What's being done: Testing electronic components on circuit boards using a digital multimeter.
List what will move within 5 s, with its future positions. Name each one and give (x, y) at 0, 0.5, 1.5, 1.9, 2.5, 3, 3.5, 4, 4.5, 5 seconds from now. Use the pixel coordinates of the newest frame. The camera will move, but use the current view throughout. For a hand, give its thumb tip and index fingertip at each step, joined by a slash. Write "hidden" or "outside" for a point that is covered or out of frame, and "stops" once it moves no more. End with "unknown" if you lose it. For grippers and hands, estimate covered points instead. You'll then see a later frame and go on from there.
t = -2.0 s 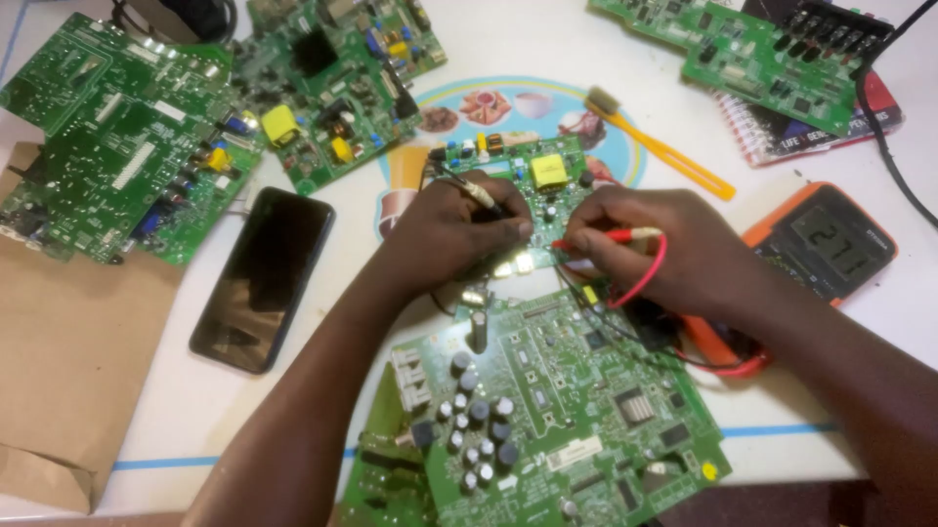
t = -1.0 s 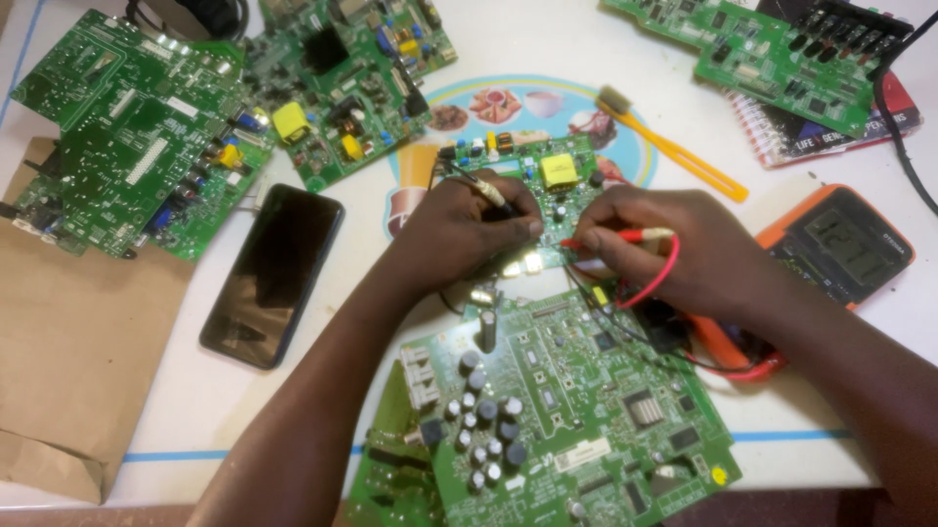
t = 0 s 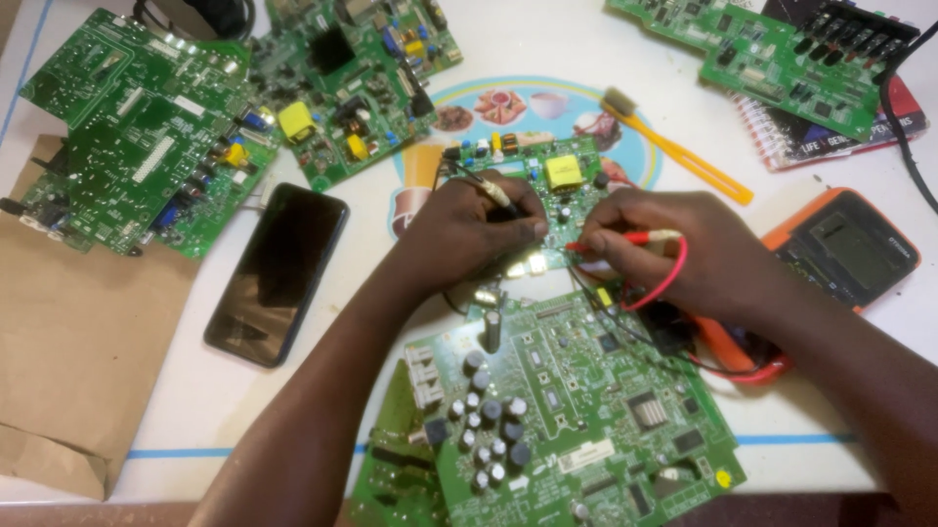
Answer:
red multimeter probe: (627, 239) (626, 237) (631, 239) (629, 243) (625, 245) (627, 246) (623, 245) (627, 240) (607, 237) (611, 246)
black multimeter probe: (513, 209) (510, 210) (503, 214) (503, 213) (516, 220) (516, 217) (523, 217) (521, 216) (526, 232) (540, 228)
left hand: (547, 227)/(543, 235) (544, 225)/(541, 235) (549, 249)/(542, 227) (553, 240)/(546, 227) (552, 241)/(553, 238) (551, 233)/(548, 239) (557, 235)/(552, 238) (560, 229)/(554, 235) (586, 269)/(583, 226) (582, 275)/(582, 251)
right hand: (596, 244)/(584, 247) (597, 242)/(581, 245) (594, 242)/(594, 242) (596, 244)/(591, 244) (590, 251)/(584, 246) (591, 251)/(587, 247) (585, 256)/(584, 253) (589, 249)/(589, 243) (613, 224)/(601, 180) (616, 223)/(592, 208)

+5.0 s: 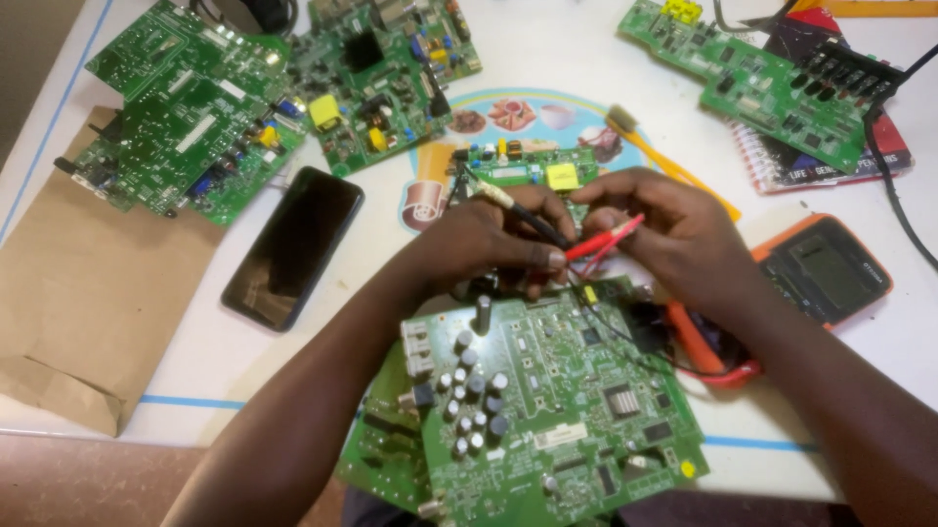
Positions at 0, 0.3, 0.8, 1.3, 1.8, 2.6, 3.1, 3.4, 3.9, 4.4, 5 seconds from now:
red multimeter probe: (596, 243) (601, 310) (601, 306) (595, 307) (577, 309) (506, 214) (504, 206) (511, 211) stops
black multimeter probe: (531, 218) (539, 252) (555, 260) (556, 276) (570, 277) (614, 219) (601, 227) stops
left hand: (565, 263)/(568, 242) (569, 297)/(573, 282) (576, 294)/(579, 289) (576, 294)/(563, 294) (573, 294)/(569, 271) (529, 241)/(531, 229) (529, 235)/(524, 230) (533, 238)/(525, 237) (537, 237)/(523, 236) stops
right hand: (602, 221)/(582, 207) (570, 271)/(555, 240) (571, 268)/(558, 242) (560, 277)/(557, 262) (575, 284)/(581, 271) (594, 227)/(598, 229) (587, 225)/(587, 232) (585, 226)/(585, 231) (584, 232)/(587, 234) (584, 237)/(587, 236) (587, 230)/(588, 233)

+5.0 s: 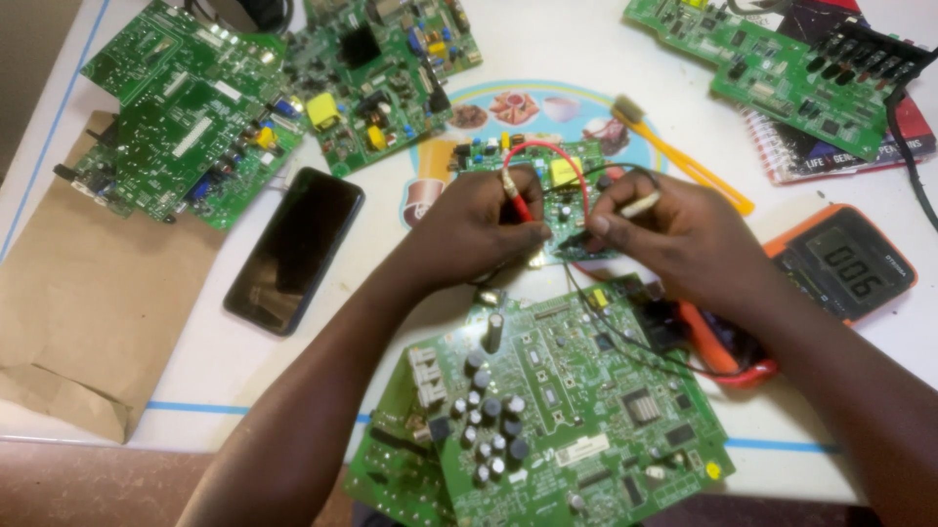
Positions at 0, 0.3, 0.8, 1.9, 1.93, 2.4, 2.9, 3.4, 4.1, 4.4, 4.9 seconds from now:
red multimeter probe: (520, 205) (520, 203) (466, 159) (502, 187) (502, 187) (513, 200) (516, 202) (517, 202) (518, 204) (515, 200) (514, 192)
black multimeter probe: (611, 224) (611, 223) (639, 203) (634, 216) (634, 216) (604, 228) (604, 228) (604, 228) (600, 234) (605, 233) (616, 222)
left hand: (549, 233)/(530, 236) (549, 231)/(528, 233) (499, 164)/(486, 156) (533, 209)/(526, 202) (532, 212)/(527, 206) (536, 228)/(535, 223) (538, 231)/(537, 228) (542, 231)/(538, 230) (548, 230)/(537, 222) (548, 225)/(539, 216) (546, 212)/(545, 204)
right hand: (595, 224)/(595, 227) (594, 223)/(594, 226) (619, 200)/(621, 196) (608, 212)/(610, 220) (607, 214)/(608, 222) (589, 231)/(588, 232) (589, 234)/(589, 234) (589, 233)/(591, 235) (581, 246)/(587, 225) (583, 240)/(591, 223) (595, 227)/(602, 210)

